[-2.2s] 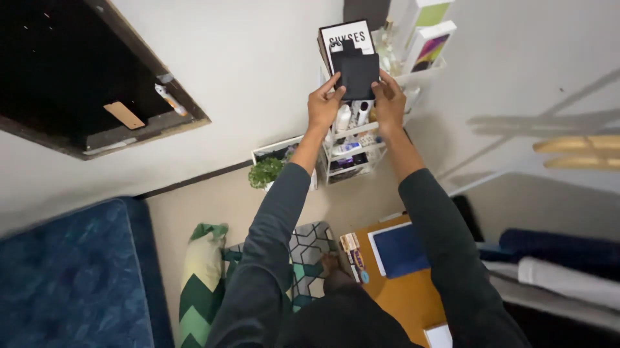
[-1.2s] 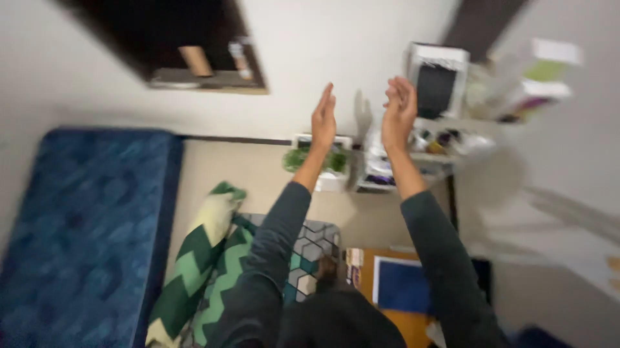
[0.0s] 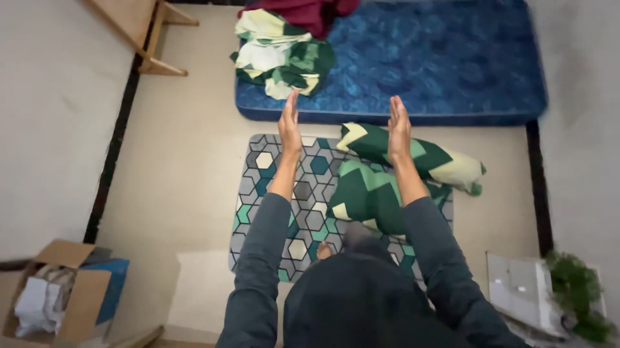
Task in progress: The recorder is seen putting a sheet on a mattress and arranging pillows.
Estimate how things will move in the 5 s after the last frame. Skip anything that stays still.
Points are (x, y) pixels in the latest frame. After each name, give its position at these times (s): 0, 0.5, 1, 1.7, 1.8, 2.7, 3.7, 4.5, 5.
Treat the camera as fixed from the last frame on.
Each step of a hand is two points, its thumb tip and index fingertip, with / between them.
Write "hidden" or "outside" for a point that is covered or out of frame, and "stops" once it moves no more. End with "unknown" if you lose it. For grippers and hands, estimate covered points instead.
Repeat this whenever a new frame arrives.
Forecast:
maroon blanket: (305, 12) (305, 12) (305, 12) (305, 12) (305, 12) (305, 12) (316, 29) outside (348, 49)
left hand: (285, 103)/(293, 88) (236, 40)/(245, 28) outside outside outside outside (315, 17)/(317, 28) outside outside
right hand: (403, 105)/(397, 96) (343, 27)/(341, 24) outside outside outside outside (319, 7)/(329, 17) outside outside

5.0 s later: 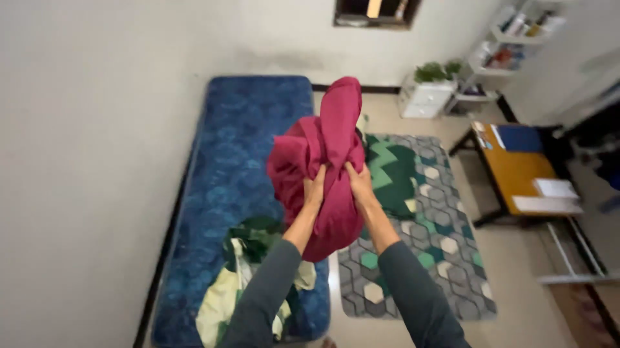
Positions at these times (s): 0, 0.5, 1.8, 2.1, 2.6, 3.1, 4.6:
maroon blanket: (325, 169) (405, 173) (429, 140) (382, 192) stops
green and cream zigzag bed sheet: (247, 280) (247, 280) (247, 280) (247, 280) (247, 280) (247, 280) (249, 259)
left hand: (323, 163)/(322, 162) (403, 150)/(401, 158) (400, 106)/(386, 112) (362, 133)/(351, 136) (300, 223)/(294, 221) (272, 267)/(272, 264) (265, 221)/(264, 216)
right hand: (345, 159)/(345, 151) (427, 150)/(426, 144) (440, 103)/(439, 102) (403, 118)/(398, 117) (336, 172)/(330, 171) (305, 220)/(302, 220) (279, 211)/(277, 216)

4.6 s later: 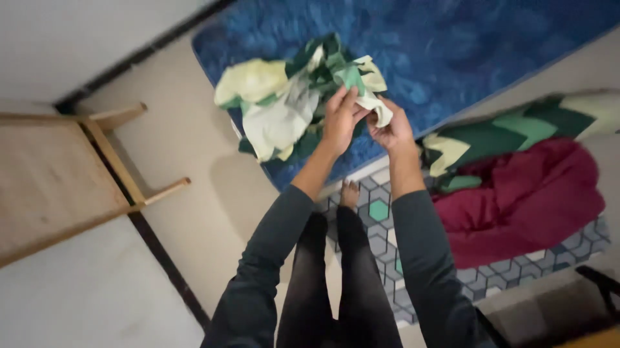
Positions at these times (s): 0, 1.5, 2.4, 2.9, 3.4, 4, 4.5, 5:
green and cream zigzag bed sheet: (300, 97) (463, 33) outside outside outside outside outside outside
left hand: (354, 90)/(362, 84) outside outside outside outside outside outside outside
right hand: (383, 97)/(375, 98) outside outside unknown

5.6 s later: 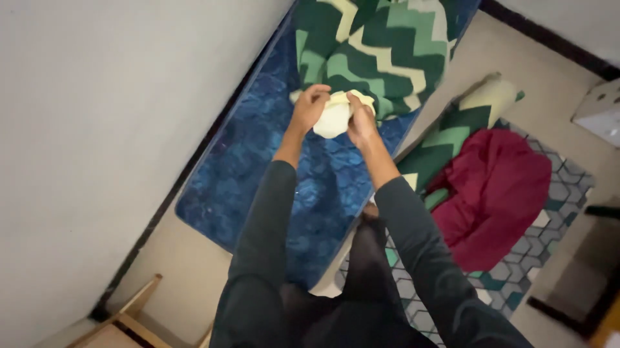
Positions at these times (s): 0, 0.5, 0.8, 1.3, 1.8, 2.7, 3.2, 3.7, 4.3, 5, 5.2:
green and cream zigzag bed sheet: (376, 53) (317, 152) (314, 191) (316, 256) (307, 265) (307, 253) (307, 253) (306, 233) (300, 221) (304, 219) (315, 241)
left hand: (333, 99)/(334, 90) (307, 194)/(323, 202) (299, 232)/(312, 228) (295, 268)/(305, 265) (279, 277)/(284, 270) (274, 274)/(281, 266) (268, 246)/(271, 239) (245, 227)/(248, 217) (246, 193)/(251, 185) (300, 226)/(313, 230) (300, 253)/(313, 254)
right hand: (353, 93)/(343, 92) (339, 205)/(330, 202) (348, 257)/(341, 248) (339, 288)/(333, 279) (333, 286)/(328, 278) (323, 268)/(332, 263) (341, 267)/(344, 267) (264, 243)/(257, 236) (302, 248)/(300, 237) (355, 298)/(352, 292) (342, 306)/(343, 294)

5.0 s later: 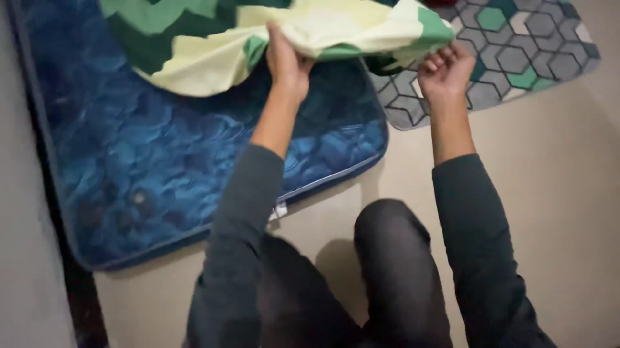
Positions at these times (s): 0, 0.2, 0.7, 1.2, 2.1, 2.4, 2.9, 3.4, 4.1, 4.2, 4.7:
green and cream zigzag bed sheet: (271, 34) (321, 60) (348, 111) (322, 139) (317, 131) (310, 109) (308, 77) (303, 79) (237, 131) (237, 134) (230, 153)
left hand: (273, 23)/(299, 21) (322, 84)/(338, 79) (346, 157)/(343, 152) (283, 206)/(281, 202) (271, 196)/(257, 198) (191, 128)/(179, 125) (185, 54)/(191, 54) (131, 109)/(143, 105) (73, 164)/(83, 154) (68, 169)/(76, 164) (82, 218)/(109, 212)
right hand: (454, 40)/(441, 40) (448, 90)/(430, 81) (407, 125)/(391, 121) (399, 131)/(375, 132) (403, 122)/(407, 117) (304, 58)/(313, 58) (219, 119)/(209, 123) (195, 88)/(185, 84) (153, 192)/(142, 189) (134, 189)/(122, 187) (116, 213)/(102, 213)

